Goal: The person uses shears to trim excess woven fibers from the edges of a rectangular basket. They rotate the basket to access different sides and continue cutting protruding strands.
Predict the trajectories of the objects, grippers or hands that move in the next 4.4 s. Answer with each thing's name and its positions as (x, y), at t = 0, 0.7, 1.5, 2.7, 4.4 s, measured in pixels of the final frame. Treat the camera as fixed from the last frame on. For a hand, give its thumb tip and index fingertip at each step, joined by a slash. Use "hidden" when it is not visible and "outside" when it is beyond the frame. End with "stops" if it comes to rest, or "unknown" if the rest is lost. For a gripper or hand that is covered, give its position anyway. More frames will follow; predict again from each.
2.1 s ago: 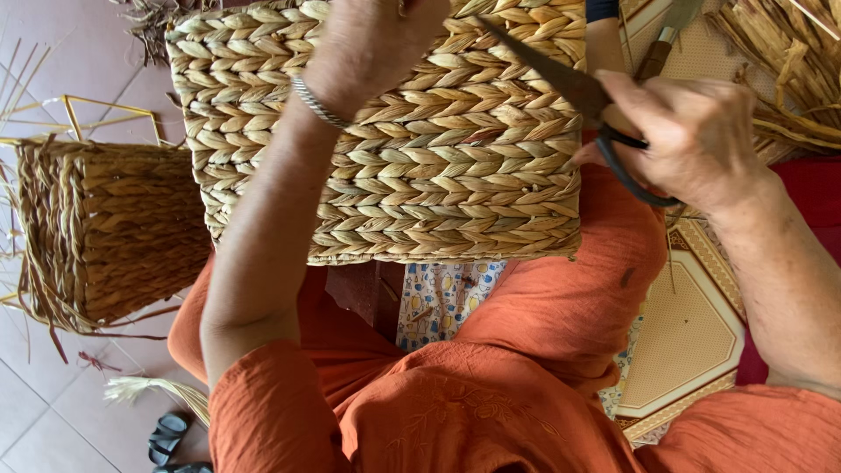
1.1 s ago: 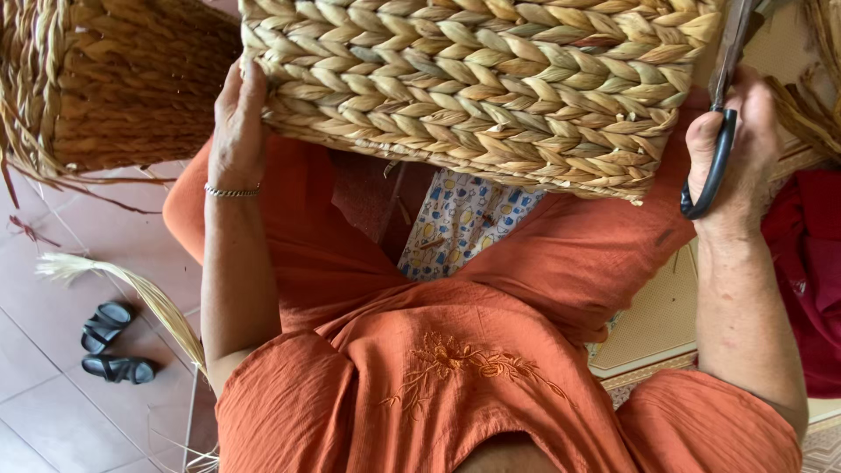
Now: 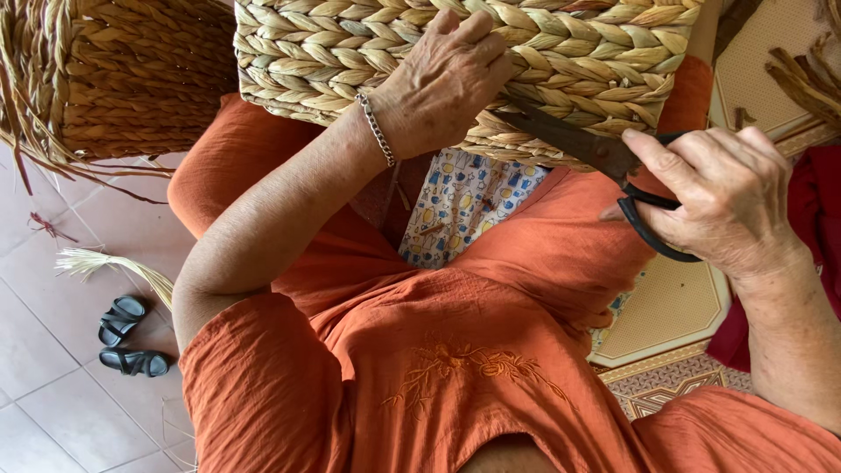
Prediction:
large black-handled shears: (605, 152) (574, 135) (709, 82) outside (495, 49)
finished rectangular woven basket: (473, 66) (473, 66) (472, 72) outside (395, 13)
unfinished woven basket with yellow frame: (105, 72) (105, 72) (105, 72) (105, 72) (197, 117)
left hand: (473, 86)/(498, 62) (407, 53)/(406, 55) (214, 81)/(247, 51) outside (138, 131)/(136, 134)
right hand: (609, 199)/(633, 136) (604, 178)/(587, 107) (678, 136)/(714, 96) outside (493, 86)/(487, 25)

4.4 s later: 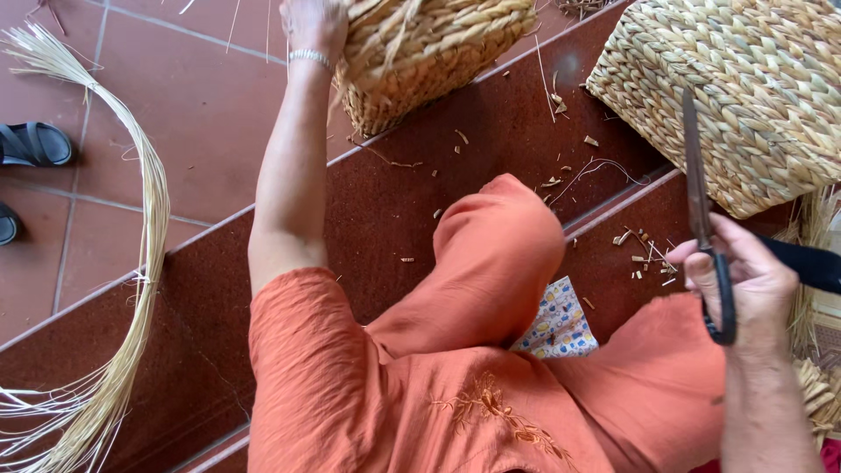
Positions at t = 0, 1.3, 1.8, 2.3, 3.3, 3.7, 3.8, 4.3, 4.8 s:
large black-handled shears: (702, 230) (530, 98) (556, 174) (570, 180) (592, 205) (580, 197) (575, 191) (574, 196) (627, 214)
unfinished woven basket with yellow frame: (420, 46) (397, 95) (439, 92) (517, 85) stops
left hand: outside (255, 38)/(256, 35) unknown
right hand: (687, 251)/(701, 210) (526, 103)/(521, 85) (552, 192)/(555, 154) (568, 206)/(568, 162) (584, 255)/(616, 201) (587, 243)/(605, 189) (582, 240)/(600, 184) (575, 240)/(601, 181) (603, 261)/(643, 210)

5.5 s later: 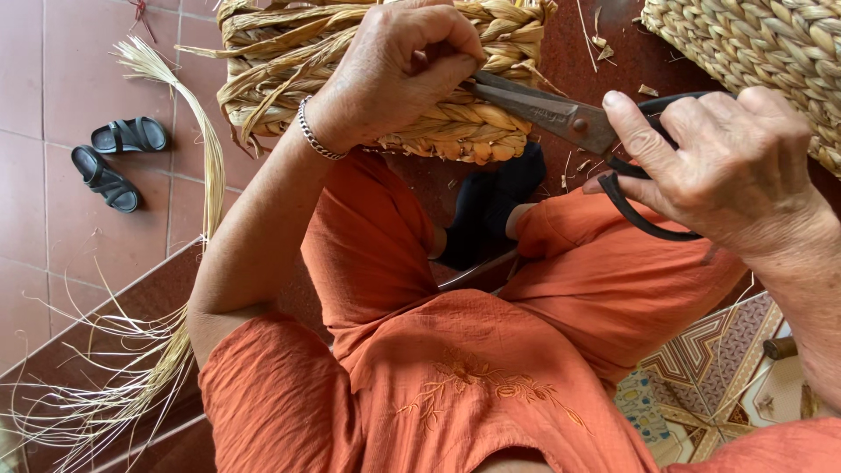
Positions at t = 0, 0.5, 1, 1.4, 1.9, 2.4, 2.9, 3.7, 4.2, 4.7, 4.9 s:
large black-handled shears: (582, 125) (615, 128) (703, 121) (618, 132) (548, 99) (580, 94) (709, 100) (596, 141) (692, 109) (681, 103) (618, 138)
unfinished woven basket with yellow frame: (378, 76) (378, 76) (378, 76) (378, 76) (378, 76) (378, 76) (378, 76) (378, 76) (378, 76) (420, 95) (424, 146)
left hand: (466, 58)/(472, 54) (422, 37)/(430, 43) (454, 63)/(458, 46) (429, 31)/(431, 35) (431, 24)/(428, 37) (430, 59)/(439, 67) (523, 58)/(540, 31) (535, 56)/(537, 48) (506, 87)/(505, 16) (480, 176)/(481, 86) (460, 175)/(448, 115)
right hand: (600, 181)/(614, 102) (613, 193)/(644, 108) (685, 157)/(696, 102) (606, 200)/(655, 117) (551, 172)/(586, 78) (572, 163)/(604, 73) (666, 144)/(721, 89) (584, 199)/(621, 122) (665, 151)/(686, 99) (669, 136)/(669, 90) (612, 182)/(616, 124)

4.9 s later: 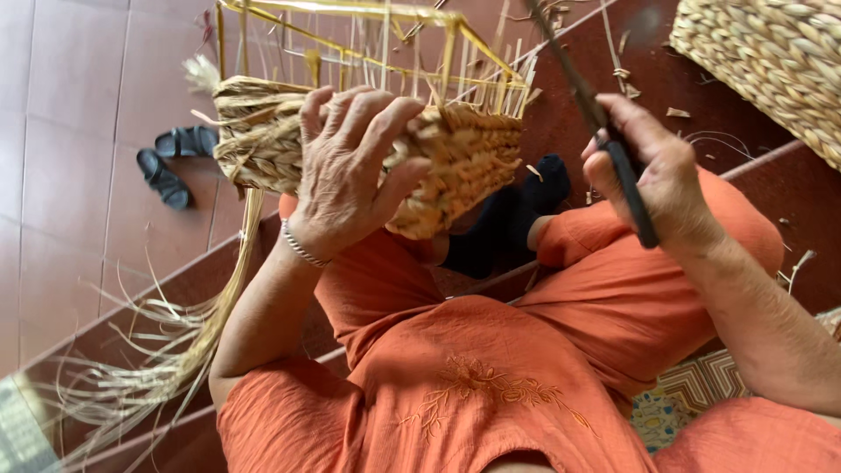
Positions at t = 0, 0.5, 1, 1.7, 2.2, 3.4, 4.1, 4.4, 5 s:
large black-handled shears: (594, 116) (580, 126) (561, 151) (514, 188) (498, 190) (546, 170) (587, 38) (574, 53) (662, 41)
unfinished woven basket with yellow frame: (374, 131) (395, 165) (370, 160) (347, 158) (347, 158) (347, 158) (364, 164) (362, 156) (435, 118)
left hand: (431, 159)/(413, 99) (395, 173)/(393, 133) (398, 169)/(384, 152) (375, 176)/(365, 172) (396, 173)/(385, 161) (213, 223)/(179, 187) (316, 183)/(248, 155) (272, 166)/(224, 139) (288, 161)/(272, 137)
right hand: (586, 161)/(595, 102) (595, 167)/(570, 91) (559, 204)/(562, 130) (535, 225)/(531, 163) (508, 230)/(509, 164) (542, 219)/(534, 138) outside/(561, 32) (558, 24)/(563, 39) outside/(640, 8)

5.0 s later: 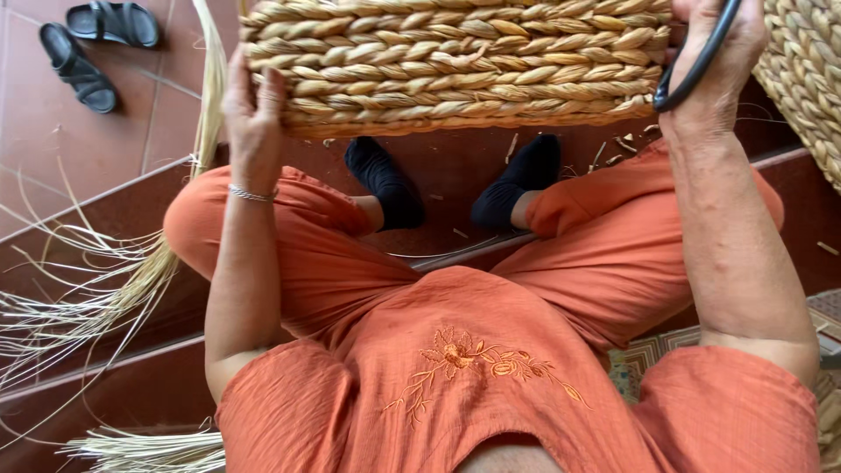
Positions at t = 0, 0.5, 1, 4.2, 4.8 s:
large black-handled shears: (700, 46) (757, 50) (614, 128) (724, 59) (531, 113)
unfinished woven basket with yellow frame: (457, 63) (497, 70) stops
left hand: (271, 71)/(256, 37) (369, 70)/(358, 28) (486, 52)/(482, 53) unknown
right hand: outside/(689, 5) (736, 42)/(745, 14) (591, 177)/(638, 125) (689, 94)/(724, 59) (531, 157)/(558, 96)

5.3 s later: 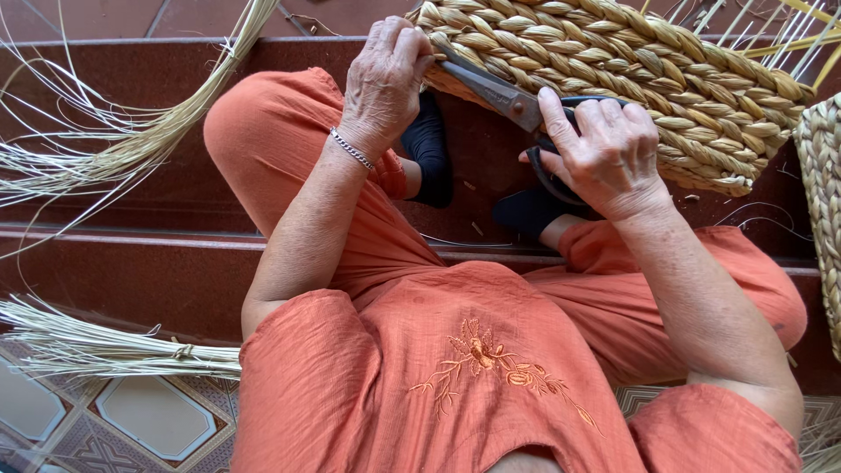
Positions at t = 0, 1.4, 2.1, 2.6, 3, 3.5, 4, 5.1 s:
large black-handled shears: (522, 109) (804, 192) (824, 154) (731, 160) (716, 149) outside outside outside
unfinished woven basket with yellow frame: (618, 85) (625, 78) (677, 87) (677, 87) (677, 87) (659, 88) (614, 86) (675, 154)
left hand: (431, 55)/(424, 50) (444, 10)/outside (567, 53)/(574, 48) (650, 64)/(651, 58) (635, 53)/(640, 53) (611, 98)/(626, 94) (582, 59)/(605, 1) (374, 113)/(413, 101)
right hand: (531, 158)/(544, 94) outside/(825, 140) (780, 174)/outside (717, 207)/(778, 157) (705, 192)/(763, 140) outside outside outside/(826, 255)

